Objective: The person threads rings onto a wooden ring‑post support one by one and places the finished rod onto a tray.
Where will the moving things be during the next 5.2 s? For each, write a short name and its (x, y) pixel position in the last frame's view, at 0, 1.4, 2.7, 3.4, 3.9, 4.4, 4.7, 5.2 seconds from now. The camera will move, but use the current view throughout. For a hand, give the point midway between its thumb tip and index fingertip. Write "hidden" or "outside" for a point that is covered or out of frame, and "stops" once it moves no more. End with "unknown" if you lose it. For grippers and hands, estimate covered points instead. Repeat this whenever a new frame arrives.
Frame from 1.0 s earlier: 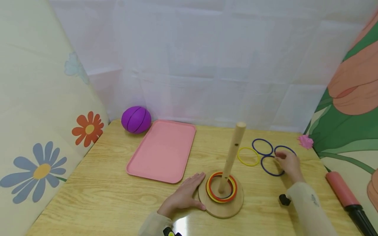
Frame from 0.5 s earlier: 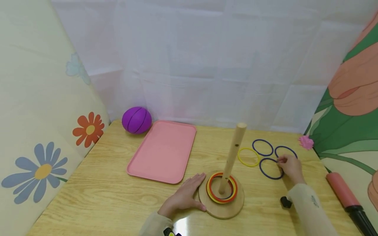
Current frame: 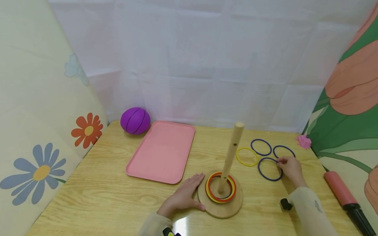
blue plastic ring: (270, 169) (260, 136) (232, 147) (225, 171) (222, 185) stops
right hand: (264, 162) (258, 130) (234, 139) (221, 160) (217, 172) (217, 175) (217, 174) (220, 168)

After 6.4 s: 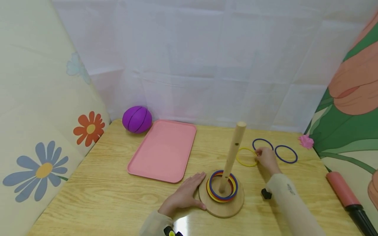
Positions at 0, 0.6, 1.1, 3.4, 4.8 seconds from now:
yellow plastic ring: (247, 157) (247, 163) (246, 158) (232, 150) (224, 184)
right hand: (242, 155) (243, 157) (243, 149) (230, 140) (218, 172)

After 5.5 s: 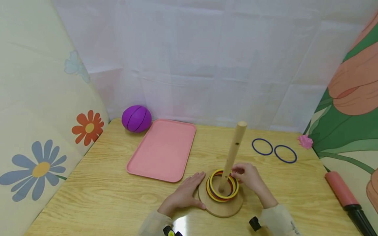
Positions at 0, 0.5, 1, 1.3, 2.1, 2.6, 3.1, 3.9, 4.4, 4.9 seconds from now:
blue plastic ring: (262, 147) (262, 147) (262, 147) (262, 147) (262, 146) (263, 146) (262, 146) (256, 147) (253, 154) (253, 163)
right hand: (218, 172) (221, 166) (236, 150) (245, 144) (255, 147) (254, 148) (252, 147) (246, 148) (243, 153) (243, 162)

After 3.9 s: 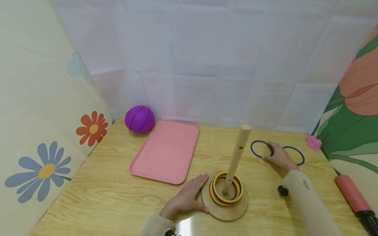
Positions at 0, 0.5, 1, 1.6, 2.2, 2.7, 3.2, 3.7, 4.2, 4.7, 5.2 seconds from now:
blue plastic ring: (262, 149) (258, 156) (258, 165) (258, 175) (258, 175) (257, 175) (258, 176) (255, 168) (258, 153) (270, 138) (257, 135)
right hand: (251, 149) (248, 155) (248, 164) (249, 172) (248, 165) (248, 166) (249, 166) (250, 158) (253, 144) (266, 130) (260, 127)

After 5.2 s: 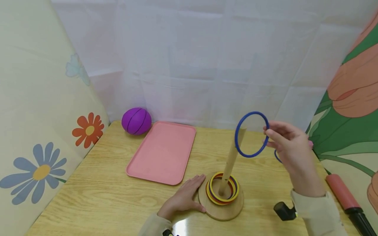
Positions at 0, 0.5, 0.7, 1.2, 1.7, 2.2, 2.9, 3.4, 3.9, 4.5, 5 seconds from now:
blue plastic ring: (252, 134) (239, 141) (236, 146) (232, 160) (229, 176) (225, 186) stops
right hand: (254, 127) (241, 134) (237, 139) (231, 151) (226, 165) (220, 174) (220, 175) (229, 166) (257, 150) (276, 153) (278, 158)

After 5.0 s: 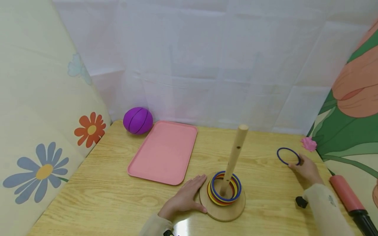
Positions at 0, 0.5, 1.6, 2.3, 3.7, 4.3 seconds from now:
blue plastic ring: (289, 157) (289, 156) (277, 163) (268, 172) (263, 178) (264, 177)
right hand: (280, 158) (280, 157) (267, 163) (257, 170) (254, 168) (258, 168)

